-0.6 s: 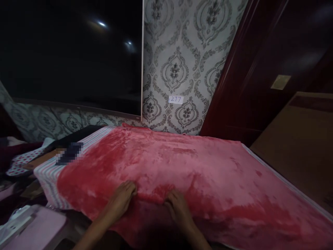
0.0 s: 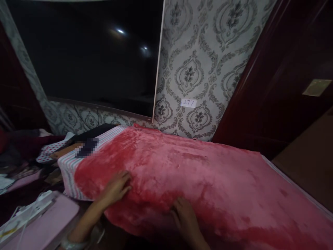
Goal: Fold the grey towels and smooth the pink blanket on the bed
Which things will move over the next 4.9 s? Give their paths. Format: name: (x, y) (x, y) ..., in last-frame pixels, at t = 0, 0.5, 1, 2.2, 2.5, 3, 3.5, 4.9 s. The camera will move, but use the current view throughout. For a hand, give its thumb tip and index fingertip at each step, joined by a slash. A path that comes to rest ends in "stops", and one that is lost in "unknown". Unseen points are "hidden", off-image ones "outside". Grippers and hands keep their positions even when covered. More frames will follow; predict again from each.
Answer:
pink plush blanket: (182, 179) (181, 180) (179, 179) (177, 178) (175, 178) (176, 177) (175, 174) (178, 169)
left hand: (130, 185)/(130, 183) (104, 175)/(106, 175) (98, 172)/(97, 176) (90, 171)/(90, 174) (84, 169)/(85, 172) (85, 172)/(85, 173) (156, 182)/(160, 181) (237, 217)/(235, 220)
right hand: (175, 209)/(171, 211) (156, 199)/(153, 198) (155, 195)/(153, 199) (141, 191)/(139, 193) (141, 192)/(138, 194) (138, 197)/(137, 196) (183, 195)/(179, 196) outside

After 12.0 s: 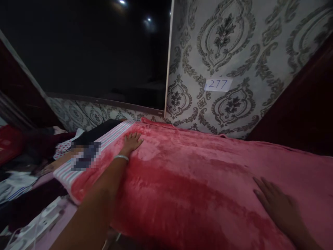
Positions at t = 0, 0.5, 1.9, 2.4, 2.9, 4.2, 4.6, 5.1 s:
left hand: (143, 139)/(140, 134) (135, 132)/(131, 129) unknown

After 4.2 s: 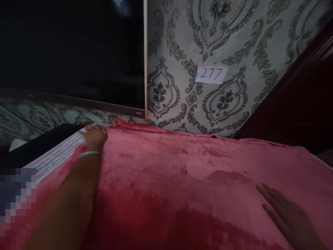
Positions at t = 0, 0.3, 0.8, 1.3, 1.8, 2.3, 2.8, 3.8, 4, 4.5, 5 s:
left hand: (105, 129)/(99, 127) (123, 136)/(123, 134) (163, 198)/(161, 176) (85, 178)/(84, 166) (146, 216)/(140, 189) outside/(138, 231) outside/(26, 249) (151, 198)/(147, 177) (151, 197)/(147, 176) (150, 195)/(145, 174) (148, 194)/(145, 174)

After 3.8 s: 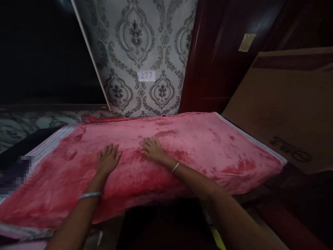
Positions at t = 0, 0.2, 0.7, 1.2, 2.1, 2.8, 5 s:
left hand: (119, 153)/(117, 146) (119, 152)/(117, 145) (118, 151)/(116, 145) (117, 152)/(115, 145) (140, 138)/(138, 134) (138, 138)/(136, 134) unknown
right hand: (143, 151)/(142, 143) (146, 150)/(144, 143) (210, 137)/(210, 132) (244, 142)/(247, 140) (148, 140)/(147, 135) (229, 132)/(230, 130) (210, 115)/(213, 113)

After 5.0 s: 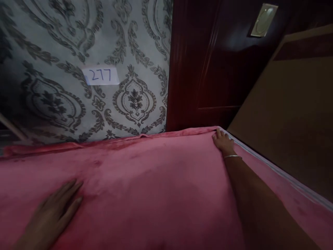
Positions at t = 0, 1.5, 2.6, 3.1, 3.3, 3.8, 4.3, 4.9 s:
right hand: (213, 134)/(216, 129) (330, 241)/(318, 217) outside outside outside outside outside outside/(78, 239)

